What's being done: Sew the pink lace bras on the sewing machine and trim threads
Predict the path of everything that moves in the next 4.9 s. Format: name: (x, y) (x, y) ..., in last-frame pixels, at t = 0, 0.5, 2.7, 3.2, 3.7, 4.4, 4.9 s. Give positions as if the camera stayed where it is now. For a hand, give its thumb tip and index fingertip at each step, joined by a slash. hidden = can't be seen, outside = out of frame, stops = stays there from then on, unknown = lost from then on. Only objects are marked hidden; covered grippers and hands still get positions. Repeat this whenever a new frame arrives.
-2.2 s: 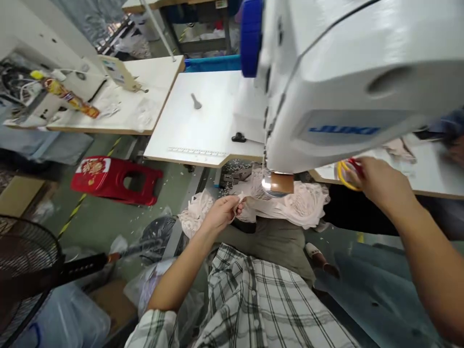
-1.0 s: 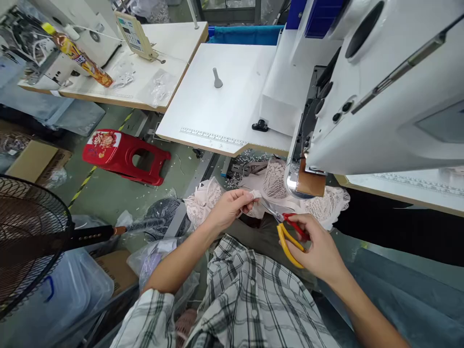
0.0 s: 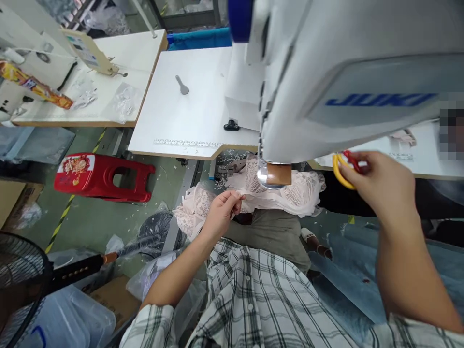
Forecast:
red and yellow scissors: (345, 168) (348, 137) stops
pink lace bra: (270, 199) (284, 195) (267, 184) (268, 184) (267, 186) (270, 183) (277, 180)
left hand: (243, 192)/(242, 202) (272, 216)/(261, 227) (271, 194)/(274, 170) (273, 192)/(275, 172) (269, 192)/(272, 172) (274, 192)/(279, 170) (276, 197)/(262, 156)
right hand: (335, 165)/(341, 162) (273, 216)/(264, 215) unknown

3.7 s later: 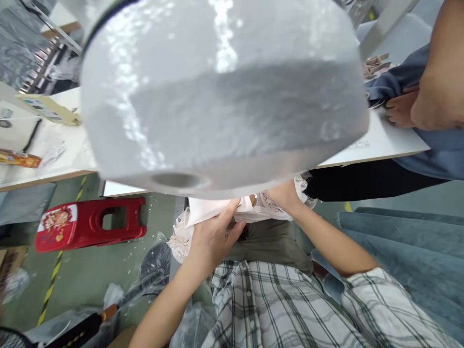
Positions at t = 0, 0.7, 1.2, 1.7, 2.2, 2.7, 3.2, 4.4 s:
pink lace bra: (239, 208) (243, 206) (254, 202) (276, 223) (251, 295) (276, 202) (242, 201) (287, 200)
pink lace bra: (180, 238) (180, 238) (180, 238) (180, 238) (180, 238) (180, 238) (181, 245) (273, 260)
left hand: (238, 218)/(236, 197) (243, 217)/(242, 194) (246, 220)/(219, 188) (283, 264)/(265, 235) (267, 245)/(257, 224) (226, 217)/(229, 200) (177, 246)/(172, 242) (225, 224)/(220, 216)
right hand: (251, 165)/(249, 163) (260, 185)/(260, 184) (260, 196)/(265, 192) (275, 224)/(271, 221) (247, 322)/(244, 301) (365, 185)/(373, 185) (243, 202)/(247, 194) (266, 266)/(268, 266)

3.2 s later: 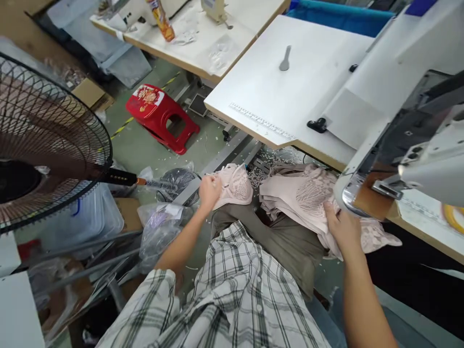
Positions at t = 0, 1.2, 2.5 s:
pink lace bra: (319, 198) (406, 241) (406, 241)
pink lace bra: (231, 185) (352, 275) (451, 288)
left hand: (229, 182)/(225, 176) (295, 202)/(286, 192) (426, 256)/(454, 253)
right hand: (324, 200)/(326, 197) (340, 271)/(333, 270) outside

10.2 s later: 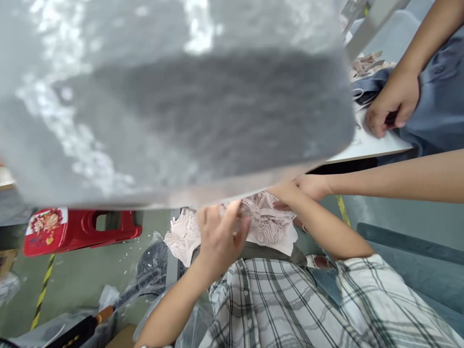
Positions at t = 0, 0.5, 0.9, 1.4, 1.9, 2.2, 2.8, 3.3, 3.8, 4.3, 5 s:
pink lace bra: (261, 220) (250, 223) (253, 223) (255, 223) (306, 266) (334, 288) (321, 277) (319, 272) (321, 275) (323, 273) (330, 281)
pink bra strap: hidden hidden hidden hidden (295, 207) (327, 211) (321, 209) (318, 206) (324, 209) (322, 207) (333, 219)
left hand: (242, 213)/(238, 195) (216, 195)/(215, 213) (219, 196)/(214, 211) (223, 194)/(217, 193) (308, 251)/(299, 247) (344, 247)/(326, 235) (330, 236)/(318, 230) (322, 231)/(311, 228) (324, 233)/(312, 229) (325, 236)/(308, 226) (340, 250)/(315, 245)

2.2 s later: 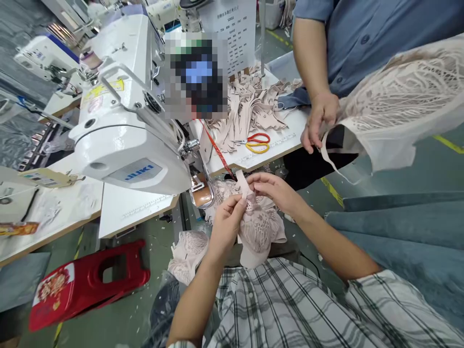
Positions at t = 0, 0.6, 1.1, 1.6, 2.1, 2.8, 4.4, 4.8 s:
pink lace bra: (257, 230) (255, 229) (254, 226) (254, 227) (257, 227) (263, 230) (239, 239) (235, 220)
pink bra strap: (242, 183) (245, 184) (244, 183) (247, 184) (247, 183) (256, 188) (250, 208) (256, 220)
left hand: (248, 198)/(252, 200) (249, 198)/(252, 200) (246, 197)/(249, 200) (247, 198)/(250, 201) (249, 200)/(249, 201) (258, 205)/(256, 212) (249, 222)/(256, 227) (252, 247)/(266, 249)
right hand: (249, 186)/(245, 183) (248, 195)/(250, 194) (246, 188)/(252, 195) (248, 180)/(253, 194) (248, 194)/(249, 198) (257, 200)/(259, 204) unknown

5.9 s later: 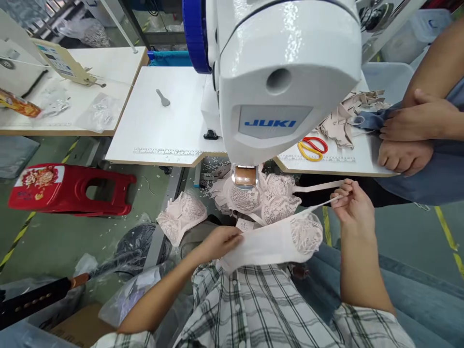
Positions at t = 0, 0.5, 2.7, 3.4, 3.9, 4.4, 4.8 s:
pink lace bra: (279, 230) (268, 215) (286, 229) (271, 239) (263, 233) (261, 222) (262, 222)
pink bra strap: (319, 205) (350, 188) hidden hidden hidden hidden hidden
left hand: (246, 237)/(238, 245) (209, 198)/(204, 197) unknown
right hand: (352, 175)/(346, 186) (414, 162)/(392, 173) (249, 244)/(243, 233) (246, 225)/(240, 229) (246, 220)/(238, 220) (258, 194)/(254, 199) (256, 200)/(254, 209)

